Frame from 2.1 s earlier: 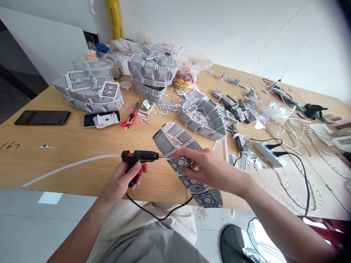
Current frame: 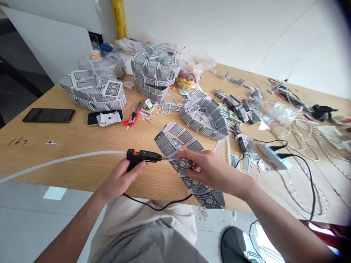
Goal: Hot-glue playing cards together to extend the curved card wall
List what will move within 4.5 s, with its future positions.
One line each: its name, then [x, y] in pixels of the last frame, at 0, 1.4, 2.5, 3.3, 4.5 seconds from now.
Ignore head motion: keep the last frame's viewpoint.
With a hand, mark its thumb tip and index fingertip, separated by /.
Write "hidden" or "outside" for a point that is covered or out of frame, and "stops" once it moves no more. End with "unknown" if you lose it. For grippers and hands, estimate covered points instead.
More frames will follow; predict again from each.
black hot glue gun: [142, 157] [144, 158] hidden [157, 175] [157, 180]
right hand: [191, 169]/[175, 160] [189, 170]/[175, 162] [179, 158]/[167, 148] stops

